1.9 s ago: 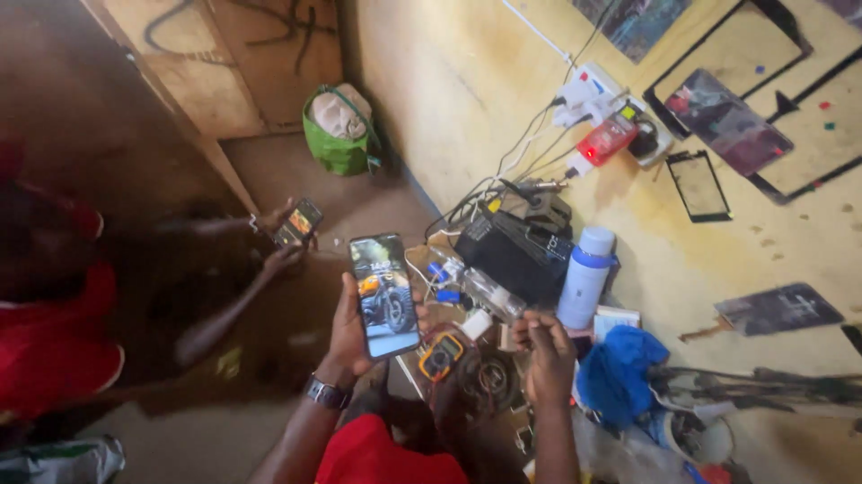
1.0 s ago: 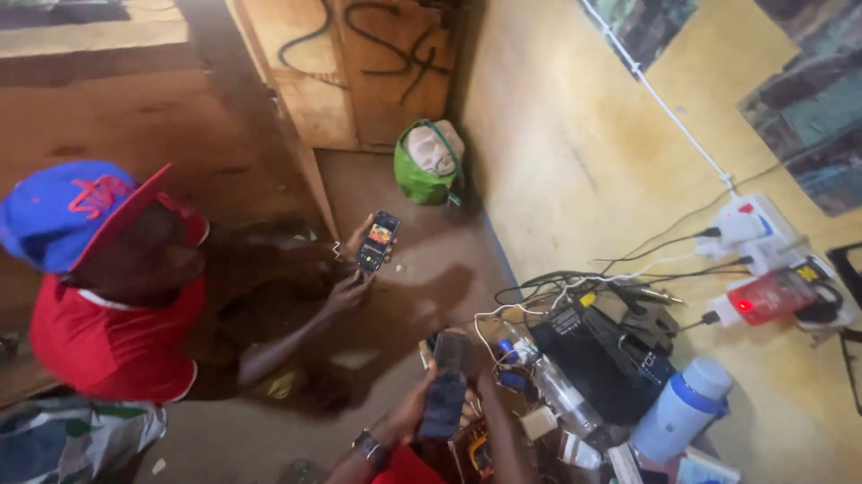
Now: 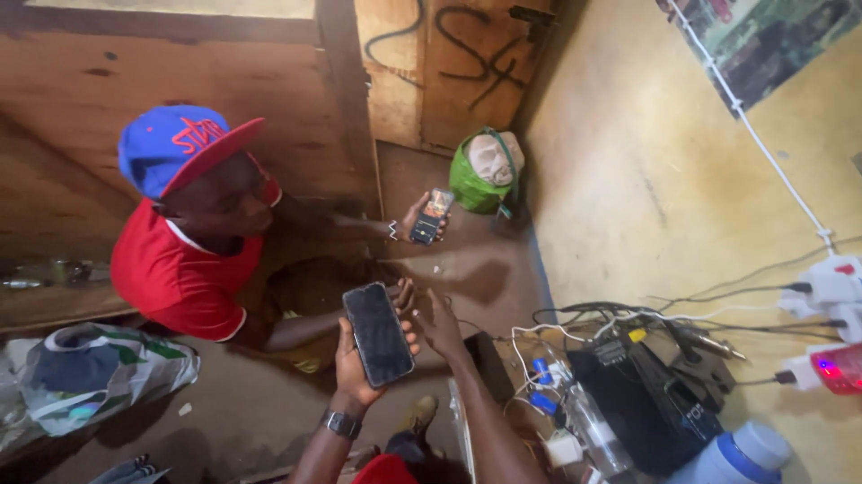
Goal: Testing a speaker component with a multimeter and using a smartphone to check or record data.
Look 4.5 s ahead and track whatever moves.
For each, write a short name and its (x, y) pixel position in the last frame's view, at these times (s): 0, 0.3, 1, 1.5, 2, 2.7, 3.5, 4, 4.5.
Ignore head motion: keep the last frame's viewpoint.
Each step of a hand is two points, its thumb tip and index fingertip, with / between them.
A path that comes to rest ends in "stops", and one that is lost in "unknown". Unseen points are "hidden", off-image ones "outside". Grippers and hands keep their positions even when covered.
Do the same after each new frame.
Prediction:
black smartphone with motorcycle wallpaper: (377, 333) (367, 332) (462, 318) (546, 362) (547, 362) (570, 374) (586, 393) (594, 411) (589, 416)
black charging cable: hidden hidden (541, 361) (570, 441) (583, 456) (580, 462) (577, 483) outside outside
left hand: (340, 320)/(398, 314) (327, 318)/(389, 313) (417, 300)/(481, 297) (496, 324)/(578, 348) (493, 328)/(597, 361) (516, 353)/(611, 343) (526, 370)/(641, 367) (528, 369)/(660, 413) (522, 375)/(653, 410)
right hand: (414, 309)/(430, 288) (397, 286)/(397, 300) (540, 370)/(517, 379) (583, 460)/outside (586, 467)/outside (593, 478)/(551, 472) outside/(591, 481) outside outside

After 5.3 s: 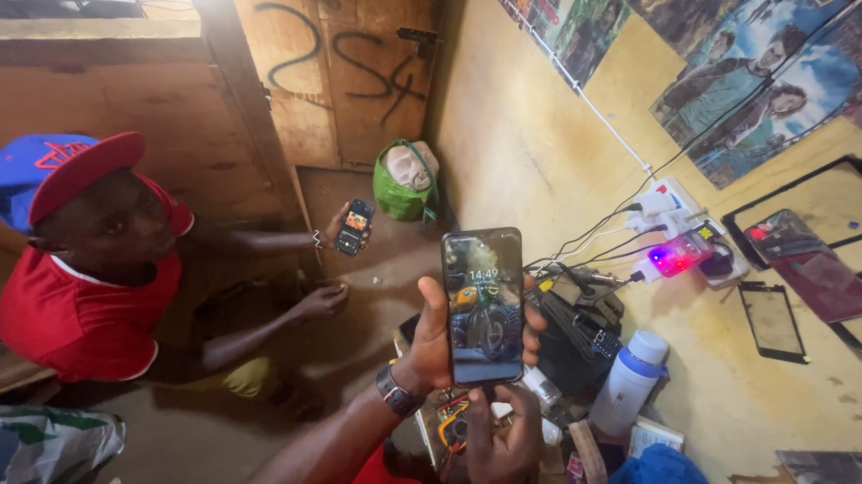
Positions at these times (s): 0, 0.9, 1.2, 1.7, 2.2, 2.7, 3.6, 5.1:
black smartphone with motorcycle wallpaper: (483, 307) (488, 306) (488, 309) (486, 312) (483, 320) (484, 319) (471, 321) (446, 294)
black charging cable: (489, 394) (490, 391) (490, 394) (487, 395) (484, 400) (485, 401) hidden (458, 375)
left hand: (421, 285)/(532, 283) (432, 287)/(536, 290) (433, 291)/(536, 293) (432, 295)/(536, 296) (428, 302)/(531, 301) (430, 302)/(532, 299) (416, 303)/(520, 298) (404, 281)/(485, 270)
right hand: (480, 393)/(496, 393) (482, 393)/(493, 403) (478, 393)/(491, 404) (477, 395)/(491, 407) (474, 403)/(488, 410) (475, 403)/(489, 409) (467, 401)/(482, 409) (449, 377)/(469, 377)

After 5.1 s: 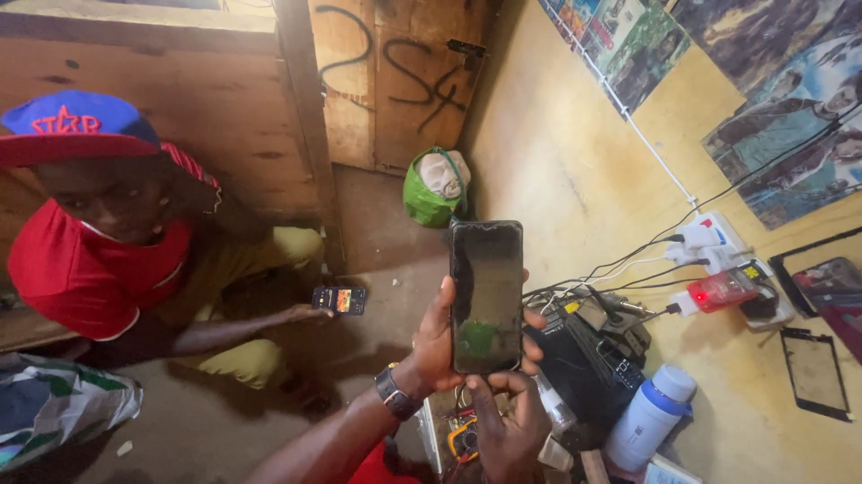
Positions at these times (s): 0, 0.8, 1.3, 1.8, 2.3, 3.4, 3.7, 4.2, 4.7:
black smartphone with motorcycle wallpaper: (486, 297) (475, 303) (477, 300) (472, 294) (442, 274) (385, 185) (374, 199) (375, 234) (373, 246)
black charging cable: (485, 380) (476, 383) (476, 381) (478, 371) (461, 350) (440, 247) (411, 250) (378, 278) (401, 282)
left hand: (447, 280)/(526, 279) (437, 288)/(517, 295) (436, 283)/(518, 296) (432, 280)/(512, 286) (402, 262)/(479, 257) (346, 167)/(413, 168) (338, 180)/(396, 184) (338, 222)/(396, 222) (334, 235)/(392, 233)
right hand: (476, 381)/(495, 383) (467, 384)/(482, 388) (468, 383)/(482, 387) (468, 372)/(483, 375) (454, 353)/(469, 356) (436, 255)/(441, 232) (407, 252)/(407, 231) (375, 284)/(369, 252) (393, 289)/(384, 264)

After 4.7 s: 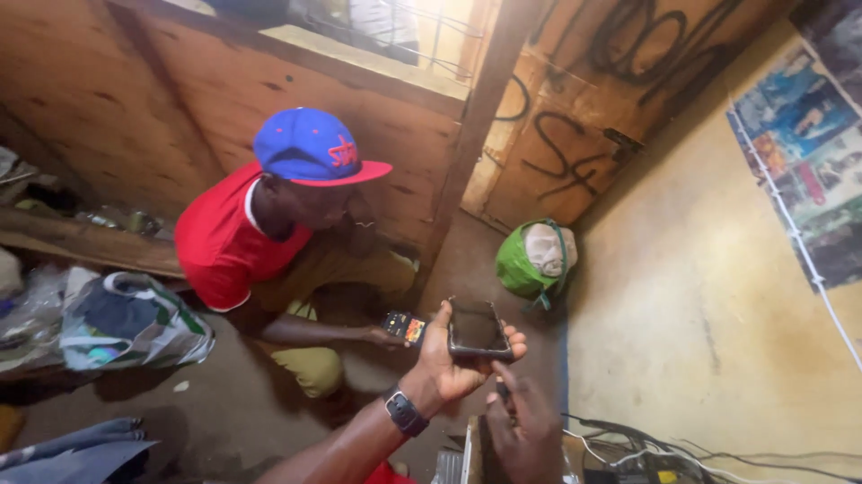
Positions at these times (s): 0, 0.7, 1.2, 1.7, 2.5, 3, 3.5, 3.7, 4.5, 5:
black smartphone with motorcycle wallpaper: (478, 328) (471, 309) (503, 323) (527, 310) (473, 265) (480, 270) (482, 265) (479, 265) (403, 210) (308, 184)
black charging cable: (502, 391) (477, 373) (454, 393) (479, 374) (463, 373) (471, 391) hidden hidden hidden hidden
left hand: (443, 300)/(502, 324) (438, 284)/(500, 307) (503, 296)/(534, 335) (526, 278)/(555, 314) (471, 242)/(501, 268) (471, 244)/(503, 266) (474, 239)/(511, 259) (470, 237)/(509, 257) (406, 180)/(426, 215) (325, 156)/(325, 179)
right hand: (491, 396)/(491, 364) (470, 382)/(477, 352) (452, 400)/(463, 345) (471, 378)/(477, 349) (454, 335)/(460, 331) (446, 339)/(448, 328) (458, 382)/(459, 370) (487, 343)/(488, 330) (358, 237)/(359, 222) (259, 223)/(258, 208)

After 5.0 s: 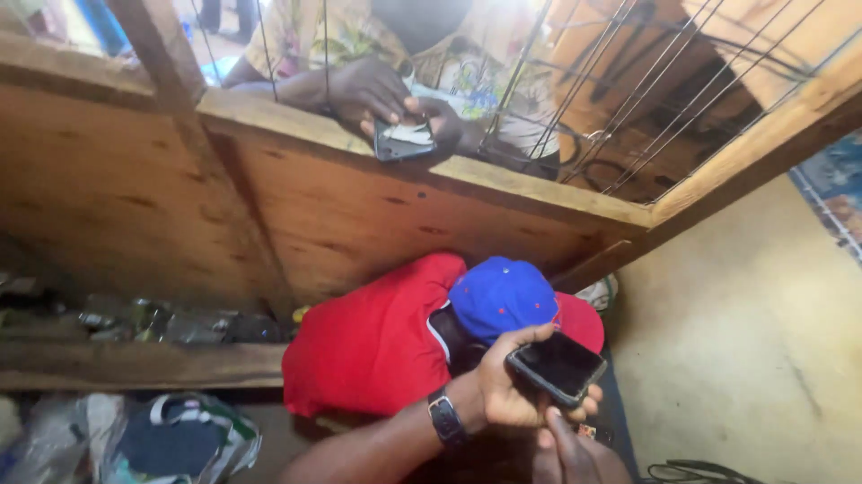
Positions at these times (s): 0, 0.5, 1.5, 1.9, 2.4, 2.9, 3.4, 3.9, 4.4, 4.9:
black smartphone with motorcycle wallpaper: (555, 367) (566, 378) (501, 322) (470, 336) (468, 360) (471, 353) (454, 355) (456, 353) (454, 343) (465, 320)
left hand: (554, 324)/(593, 370) (563, 338)/(605, 409) (500, 294)/(520, 335) (468, 300)/(494, 342) (433, 303)/(475, 305) (416, 349)/(456, 313) (435, 335)/(458, 314) (437, 321)/(466, 312) (432, 321)/(468, 297) (411, 314)/(448, 277)
right hand: (543, 440)/(545, 427) (524, 434)/(539, 400) (469, 383)/(489, 384) (458, 382)/(480, 376) (480, 362)/(473, 335) (496, 367)/(484, 345) (483, 370)/(443, 357) (486, 370)/(448, 366) (490, 362)/(457, 385) (488, 348)/(475, 328)

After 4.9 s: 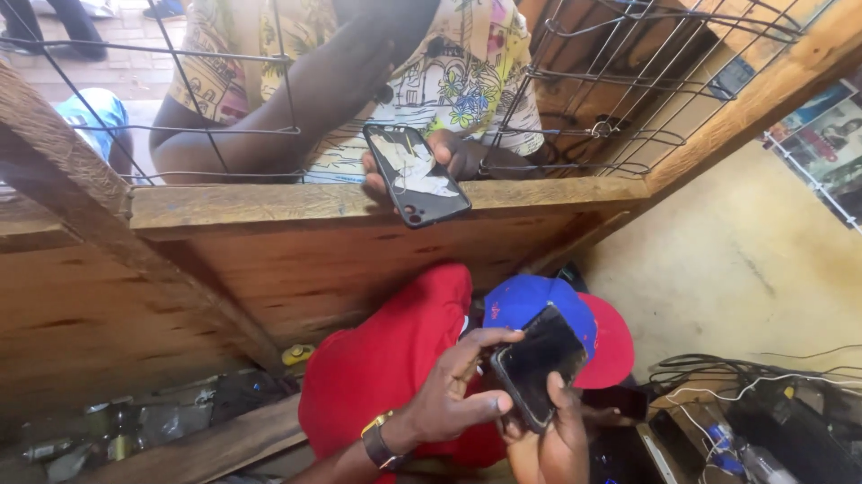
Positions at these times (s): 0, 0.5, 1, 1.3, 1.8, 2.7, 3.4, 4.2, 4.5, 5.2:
black smartphone with motorcycle wallpaper: (537, 366) (520, 364) (509, 351) (503, 350) (504, 353) (515, 343) (518, 335) (524, 350) (524, 361) (520, 383)
left hand: (510, 400)/(518, 336) (480, 413)/(486, 352) (472, 416)/(471, 356) (466, 418)/(464, 358) (459, 421)/(461, 364) (463, 403)/(467, 354) (461, 386)/(465, 344) (464, 400)/(468, 359) (461, 413)/(468, 365) (492, 420)/(501, 360)
right hand: (556, 376)/(530, 356) (534, 379)/(511, 339) (515, 391)/(497, 344) (508, 392)/(497, 341) (501, 393)/(491, 358) (502, 384)/(500, 344) (498, 376)/(500, 337) (501, 392)/(503, 352) (531, 404)/(504, 372) (544, 399)/(516, 361)

